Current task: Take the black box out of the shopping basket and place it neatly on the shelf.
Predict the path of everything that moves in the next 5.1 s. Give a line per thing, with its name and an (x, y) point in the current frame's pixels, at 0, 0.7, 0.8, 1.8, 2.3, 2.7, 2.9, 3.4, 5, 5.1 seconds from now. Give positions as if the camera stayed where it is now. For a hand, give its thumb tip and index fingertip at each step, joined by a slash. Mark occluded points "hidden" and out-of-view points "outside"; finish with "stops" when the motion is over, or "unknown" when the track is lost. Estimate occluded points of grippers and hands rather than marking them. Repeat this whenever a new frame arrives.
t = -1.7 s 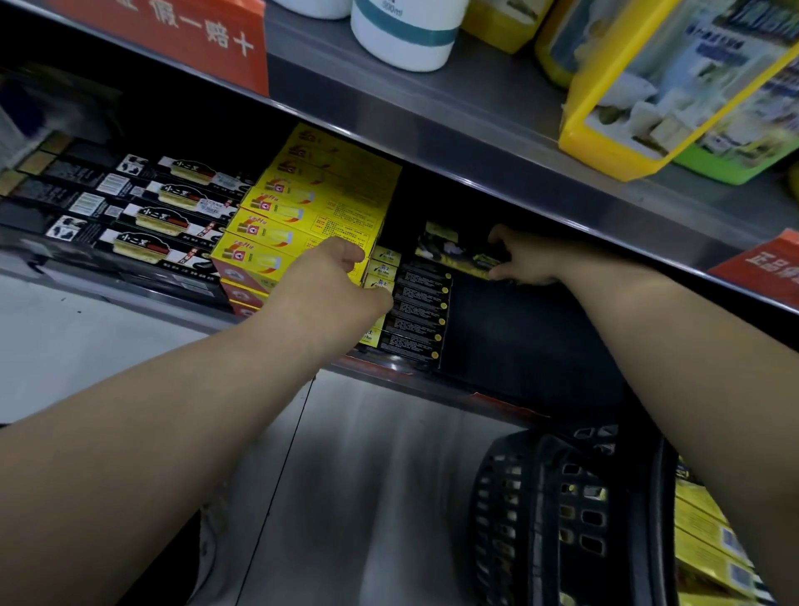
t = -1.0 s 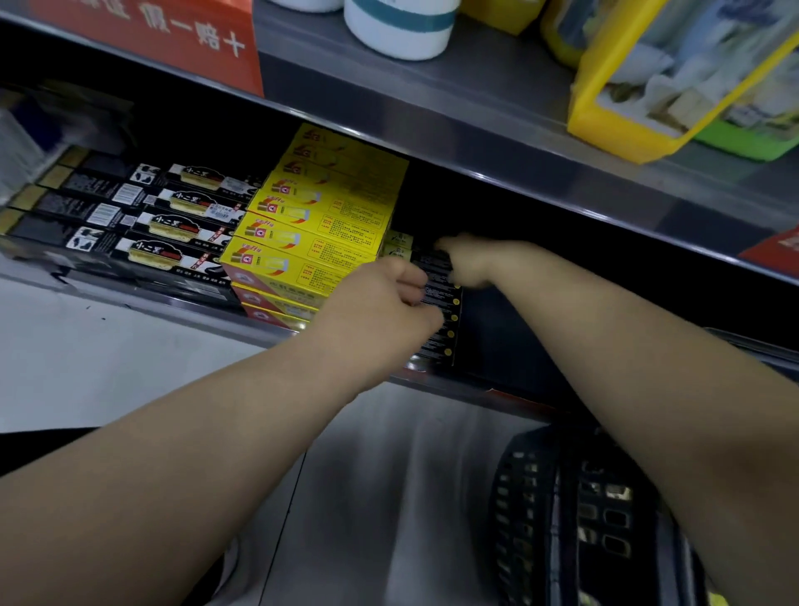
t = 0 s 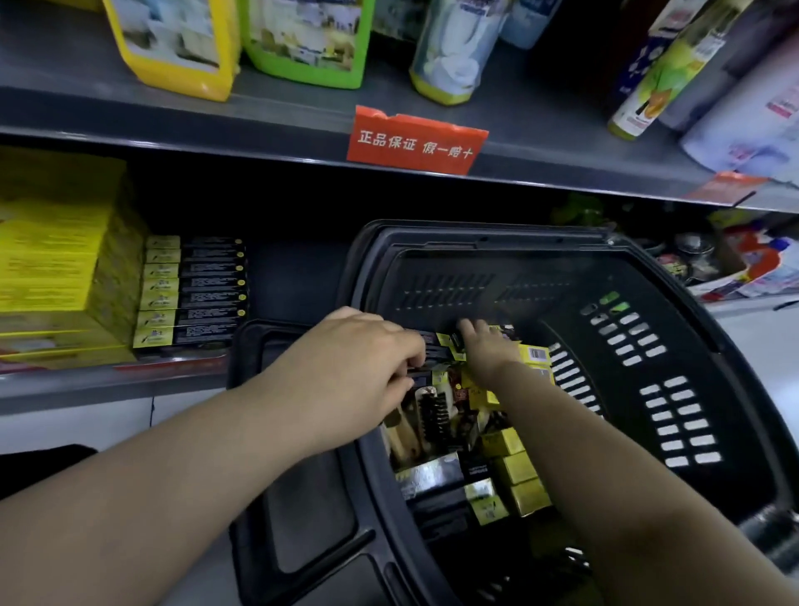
black and yellow box: (489, 334) (513, 336) (509, 339) (409, 330) (409, 331) (377, 324) (353, 313) (342, 308) outside outside
black and yellow box: hidden hidden hidden hidden (452, 368) (413, 307) (393, 297) (388, 294) (62, 272) (61, 272)
left hand: (431, 364)/(441, 352) (425, 367)/(439, 363) (424, 364)/(437, 363) (430, 307)/(421, 321) (433, 308)/(409, 308) (445, 303)/(395, 287) (411, 317)/(368, 272) (410, 334)/(372, 277) (76, 274)/(34, 270) (75, 272)/(22, 268)
right hand: (478, 353)/(462, 323) (500, 357)/(494, 325) (501, 354)/(491, 329) (433, 327)/(434, 321) (434, 364)/(446, 349) (418, 266)/(412, 306) (434, 292)/(428, 311) (436, 355)/(438, 336) unknown

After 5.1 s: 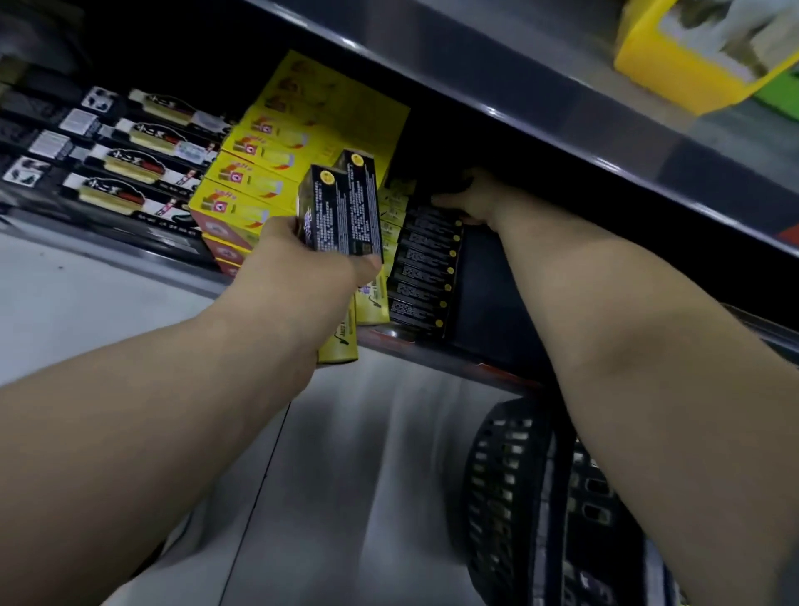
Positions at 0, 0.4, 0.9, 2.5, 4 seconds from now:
black and yellow box: (328, 262) (339, 265) (376, 278) (325, 253) (449, 275)
black and yellow box: (365, 237) (378, 243) (419, 255) (394, 297) hidden
left hand: (380, 244)/(333, 219) (390, 249)/(342, 216) (429, 248)/(369, 218) (350, 221)/(338, 218) (450, 262)/(470, 276)
right hand: (437, 201)/(457, 176) (452, 218)/(447, 199) (424, 284)/(404, 156) (394, 317)/(404, 219) (447, 303)/(442, 252)

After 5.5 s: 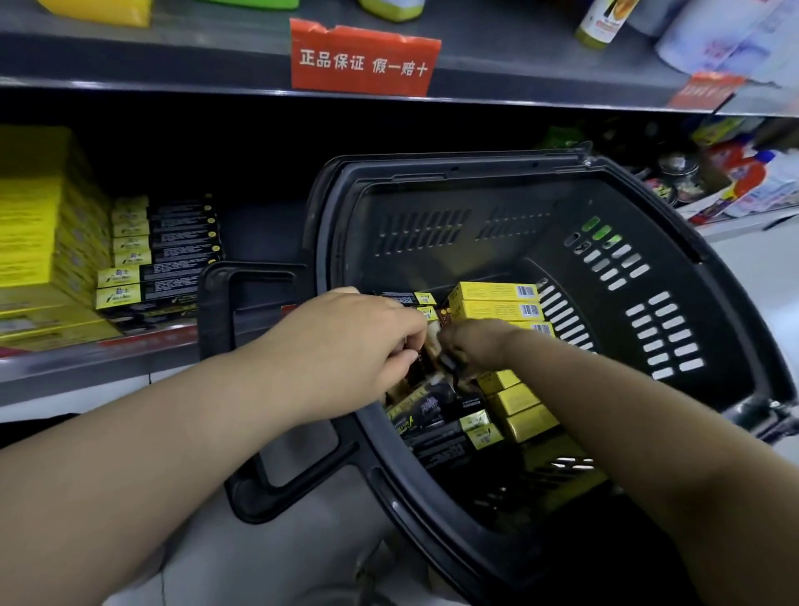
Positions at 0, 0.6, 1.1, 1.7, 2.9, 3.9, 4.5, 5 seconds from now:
black and yellow box: (447, 360) (412, 311) (419, 308) (426, 306) (394, 270) (21, 296) outside outside
black and yellow box: hidden hidden hidden (462, 329) (432, 267) (57, 272) (9, 291) (29, 274)
black and yellow box: hidden hidden hidden hidden (490, 292) (166, 227) (153, 241) hidden
left hand: (420, 341)/(425, 346) (449, 290)/(436, 262) (453, 294)/(449, 282) (464, 288)/(434, 260) (440, 281)/(431, 264) (70, 253)/(50, 273) (7, 274)/outside (31, 257)/(11, 260)
right hand: (450, 369)/(442, 345) (446, 233)/(419, 266) (484, 403)/(447, 386) (451, 242)/(453, 262) (499, 328)/(493, 308) (152, 161)/(182, 163) (160, 218)/(191, 219) (109, 261)/(41, 162)

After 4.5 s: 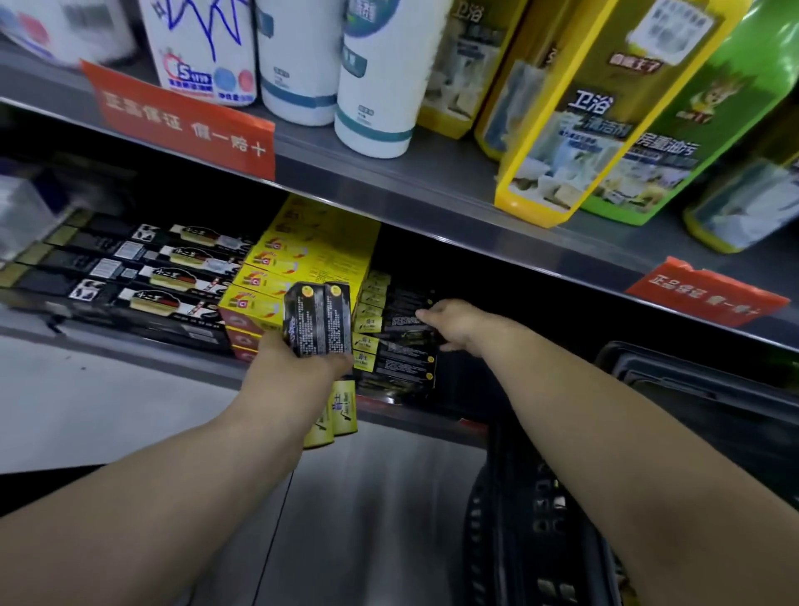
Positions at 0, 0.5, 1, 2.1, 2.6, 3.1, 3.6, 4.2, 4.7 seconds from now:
black and yellow box: (307, 362) (330, 361) (328, 352) (398, 347) (401, 298) (408, 302) hidden hidden hidden
black and yellow box: (338, 356) (361, 353) (420, 312) hidden hidden hidden hidden hidden hidden
left hand: (349, 348)/(321, 332) (374, 345)/(351, 334) (356, 307)/(351, 322) (390, 334)/(367, 326) (380, 346)/(371, 325) (486, 382)/(497, 366) (723, 577)/(713, 564) (694, 591)/(691, 582) (720, 505)/(664, 483)
right hand: (413, 310)/(424, 312) (388, 347)/(379, 257) (434, 349)/(454, 322) (399, 366)/(393, 329) (426, 307)/(417, 297) (444, 310)/(434, 292) (648, 554)/(638, 543) outside/(559, 567) (788, 544)/(747, 559)

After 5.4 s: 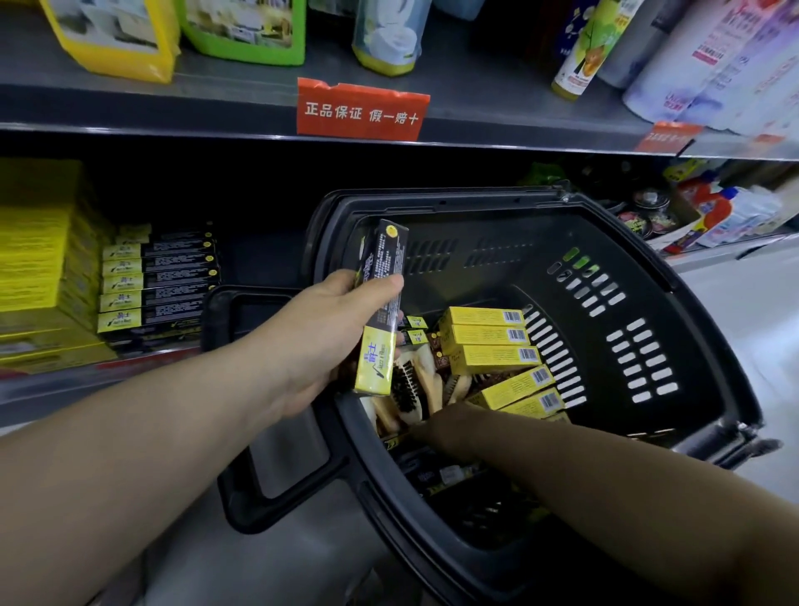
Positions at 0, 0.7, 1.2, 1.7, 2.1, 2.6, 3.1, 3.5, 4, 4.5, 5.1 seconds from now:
black and yellow box: (381, 306) (373, 309) (365, 303) (367, 306) (363, 306) (350, 283) (260, 271) (76, 322) (31, 312) (63, 319) (60, 294)
black and yellow box: (425, 393) (409, 309) (401, 309) (398, 310) (393, 310) (385, 276) (262, 257) (54, 295) outside (5, 279) (63, 242)
black and yellow box: hidden hidden hidden hidden (407, 412) (429, 294) (355, 269) (212, 245) (164, 197) (166, 240) hidden
left hand: (400, 276)/(401, 281) (401, 273)/(392, 276) (410, 305)/(398, 281) (413, 305)/(394, 277) (406, 305)/(392, 280) (394, 275)/(374, 240) (309, 258)/(299, 231) (104, 276)/(99, 284) (56, 267)/(35, 272) (80, 270)/(62, 278) (72, 240)/(67, 254)
right hand: (436, 439)/(414, 429) (392, 298)/(411, 320) (446, 448)/(408, 412) (423, 431)/(414, 420) (433, 430)/(416, 417) (432, 269)/(391, 272) (323, 268)/(319, 178) (189, 186)/(216, 195) (165, 169)/(199, 172) (188, 246)/(177, 225) (103, 238)/(92, 226)

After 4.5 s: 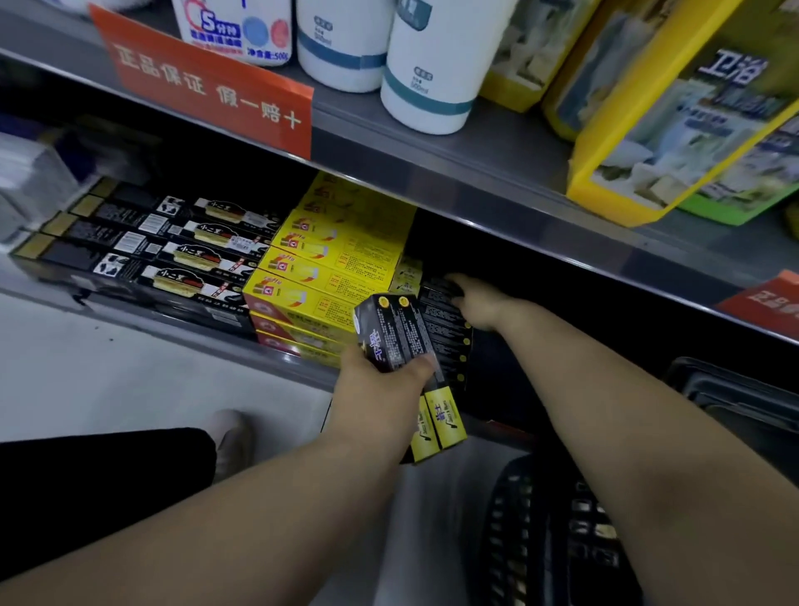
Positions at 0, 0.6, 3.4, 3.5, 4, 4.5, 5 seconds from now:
black and yellow box: (397, 379) (415, 364) hidden hidden hidden hidden hidden
black and yellow box: (428, 371) (467, 341) hidden hidden hidden hidden hidden
black and yellow box: hidden hidden hidden hidden hidden (357, 456) (358, 436)
left hand: (431, 344)/(408, 338) (448, 323)/(436, 331) (453, 388)/(445, 353) (459, 390)/(452, 356) (374, 408)/(387, 395) (351, 444)/(362, 412) (351, 437)/(352, 380)
right hand: (448, 300)/(443, 274) (452, 316)/(438, 292) (471, 282)/(453, 247) (456, 286)/(448, 259) (355, 466)/(369, 404) (381, 455)/(381, 447) (337, 454)/(333, 429)

